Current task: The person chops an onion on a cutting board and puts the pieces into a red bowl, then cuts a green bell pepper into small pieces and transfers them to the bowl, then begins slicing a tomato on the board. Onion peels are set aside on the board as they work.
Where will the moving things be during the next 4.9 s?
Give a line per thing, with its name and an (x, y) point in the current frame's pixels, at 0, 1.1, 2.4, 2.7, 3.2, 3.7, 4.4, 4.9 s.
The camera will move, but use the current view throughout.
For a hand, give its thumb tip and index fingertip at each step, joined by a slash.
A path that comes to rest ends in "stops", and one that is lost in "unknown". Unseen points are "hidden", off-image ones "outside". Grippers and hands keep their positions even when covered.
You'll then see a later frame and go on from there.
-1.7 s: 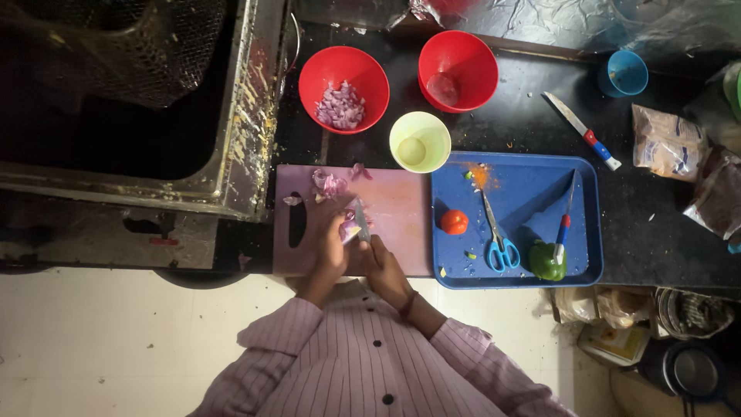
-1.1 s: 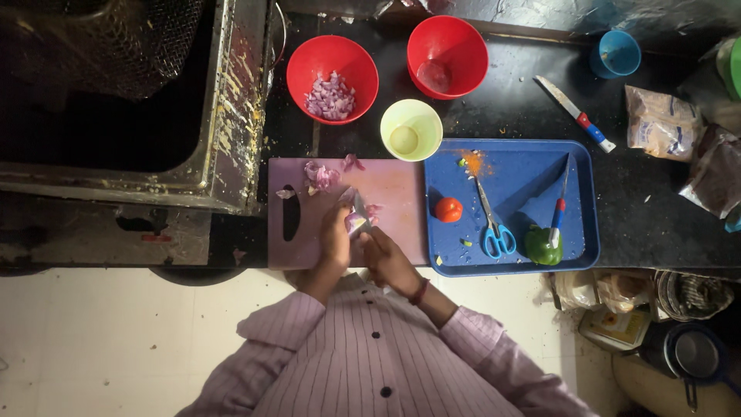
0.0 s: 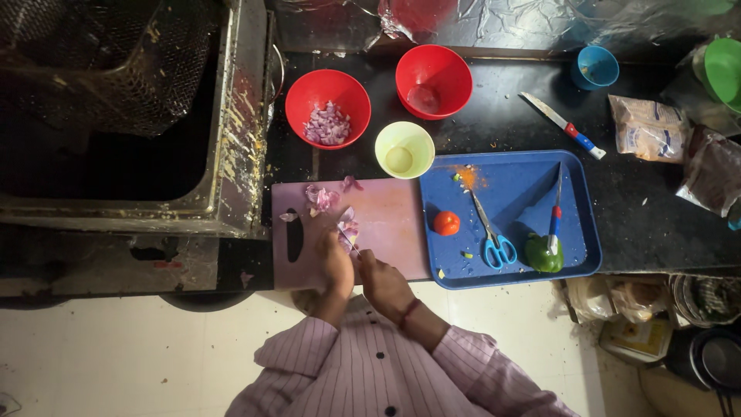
red onion half: (346, 234) (331, 270) (341, 255) (350, 248) (371, 245) (351, 266) (341, 270) (341, 270)
small knife with red and blue handle: (352, 247) (316, 254) (366, 221) stops
left hand: (330, 224)/(340, 221) (325, 245)/(338, 249) (326, 241)/(340, 237) (323, 231)/(330, 225) (356, 252)/(353, 230) (345, 244)/(341, 237) (329, 250)/(344, 237) (329, 250)/(348, 242)
right hand: (361, 268)/(367, 261) (339, 268)/(335, 256) (346, 264)/(345, 229) (347, 266)/(346, 242) (365, 258)/(370, 233) (371, 257)/(364, 249) (368, 217)/(372, 205) (355, 289)/(351, 253)

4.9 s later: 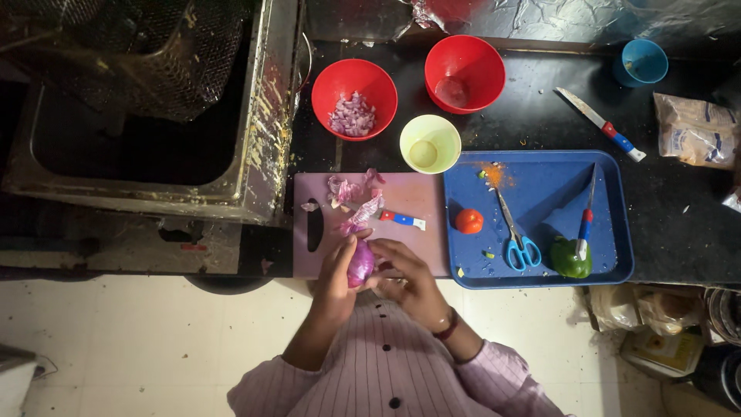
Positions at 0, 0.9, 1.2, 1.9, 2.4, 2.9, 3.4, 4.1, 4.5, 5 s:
red onion half: (360, 263) (353, 248) (356, 245) (366, 242) (372, 254) (380, 264) (391, 260) (366, 254) (342, 251) (349, 256)
left hand: (348, 242)/(368, 235) (336, 223)/(360, 224) (341, 226)/(353, 219) (377, 255)/(357, 227) (384, 266)/(370, 226) (394, 280)/(385, 243) (395, 280)/(389, 234) (366, 256)/(367, 229) (328, 248)/(343, 227) (337, 252)/(346, 234)
right hand: (373, 283)/(371, 247) (376, 291)/(377, 291) (389, 242)/(387, 226) (398, 257)/(393, 244) (409, 260)/(407, 247) (409, 271)/(404, 258) (410, 260)/(402, 239) (417, 235)/(420, 228) (406, 217)/(405, 209) (360, 276)/(366, 252)

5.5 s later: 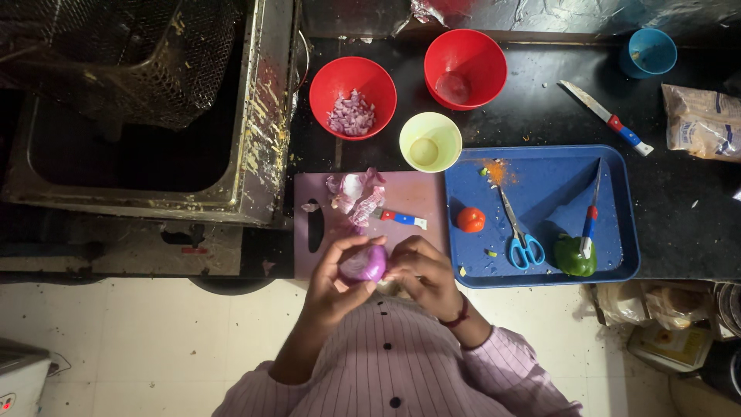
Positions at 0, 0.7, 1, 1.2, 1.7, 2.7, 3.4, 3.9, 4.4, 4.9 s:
red onion half: (364, 263) (368, 274) (368, 279) (364, 280) (364, 283) (353, 266) (343, 205) (353, 87) stops
pile of onion peels: (357, 193) (357, 193) (357, 193) (357, 193) (357, 193) (357, 193) (357, 193) (357, 193) (357, 193) (327, 201)
left hand: (371, 283)/(369, 241) (354, 285)/(371, 250) (350, 283)/(371, 255) (342, 280)/(367, 257) (346, 287)/(367, 259) (334, 273)/(345, 243) (355, 205)/(341, 195) (358, 110)/(295, 83) (363, 136)/(347, 127) (356, 227)/(354, 203)
right hand: (388, 275)/(387, 268) (385, 292)/(391, 269) (383, 296)/(394, 275) (381, 298)/(389, 286) (383, 294)/(387, 287) (379, 327)/(382, 321) (409, 265)/(405, 252) (471, 288)/(470, 279) (470, 273)/(470, 265) (404, 222)/(410, 205)

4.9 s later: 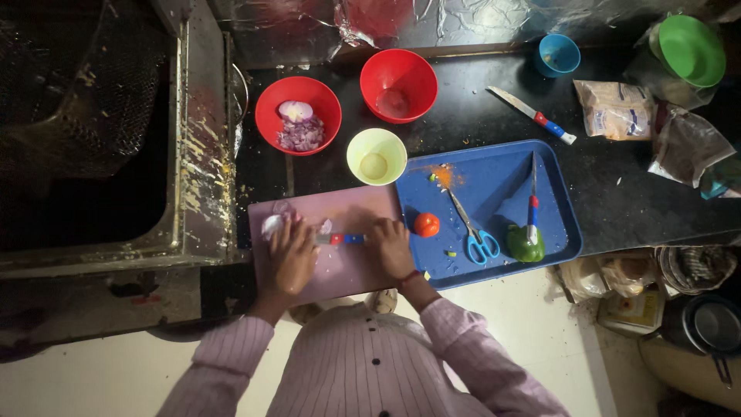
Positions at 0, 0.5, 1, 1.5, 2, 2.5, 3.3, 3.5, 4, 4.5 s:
small knife with red and blue handle: (337, 239) (369, 259) (482, 237) (480, 252) (473, 268) (424, 258) (431, 270) (432, 273) (437, 280) (371, 246)
pile of onion peels: (284, 227) (274, 234) (290, 256) (277, 248) stops
red tomato: (426, 225) (426, 225) (426, 225) (426, 225) (427, 226) (361, 238) (421, 230) (437, 228) stops
green bell pepper: (524, 242) (524, 242) (524, 242) (524, 242) (524, 242) (524, 242) (524, 242) (519, 239) (417, 282) (351, 244)
left hand: (319, 248)/(313, 225) (343, 262)/(331, 226) (316, 233)/(304, 203) (323, 255)/(317, 228) (423, 244)/(431, 210) (359, 224)/(363, 222) (452, 233)/(448, 229) (425, 230)/(419, 226) (403, 294)/(395, 252) (356, 255)/(346, 226)
right hand: (365, 236)/(368, 219) (406, 268)/(401, 254) (459, 278)/(457, 261) (467, 276)/(460, 277) (472, 285)/(461, 281) (431, 280)/(423, 276) (536, 248)/(552, 237) (507, 246)/(534, 233) (416, 298)/(417, 287) (384, 273)/(382, 252)

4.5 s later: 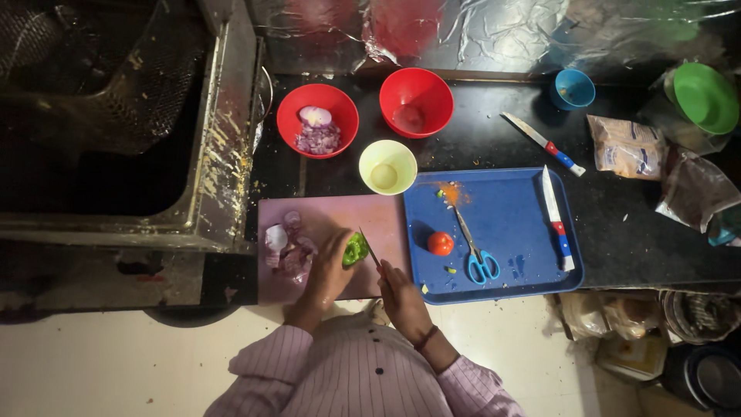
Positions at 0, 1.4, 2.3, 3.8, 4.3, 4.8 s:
small knife with red and blue handle: (373, 254) (378, 280) (512, 243) stops
green bell pepper: (353, 249) (335, 226) hidden hidden hidden hidden
left hand: (357, 261)/(351, 231) (345, 239)/(334, 204) (516, 360)/(522, 340) (650, 333)/(639, 325) (653, 333)/(639, 324) (597, 321)/(581, 314)
right hand: (383, 281)/(383, 260) (382, 297)/(387, 295) (598, 369)/(586, 359) outside outside outside

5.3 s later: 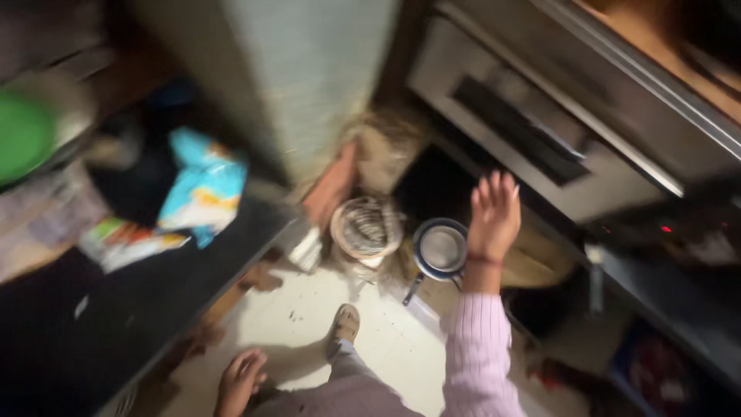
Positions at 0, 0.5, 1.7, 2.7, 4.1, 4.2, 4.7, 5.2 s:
left hand: (266, 352)/(263, 349) outside outside outside outside outside outside outside
right hand: (512, 192)/(504, 181) (163, 362)/(164, 367) outside outside outside outside outside outside

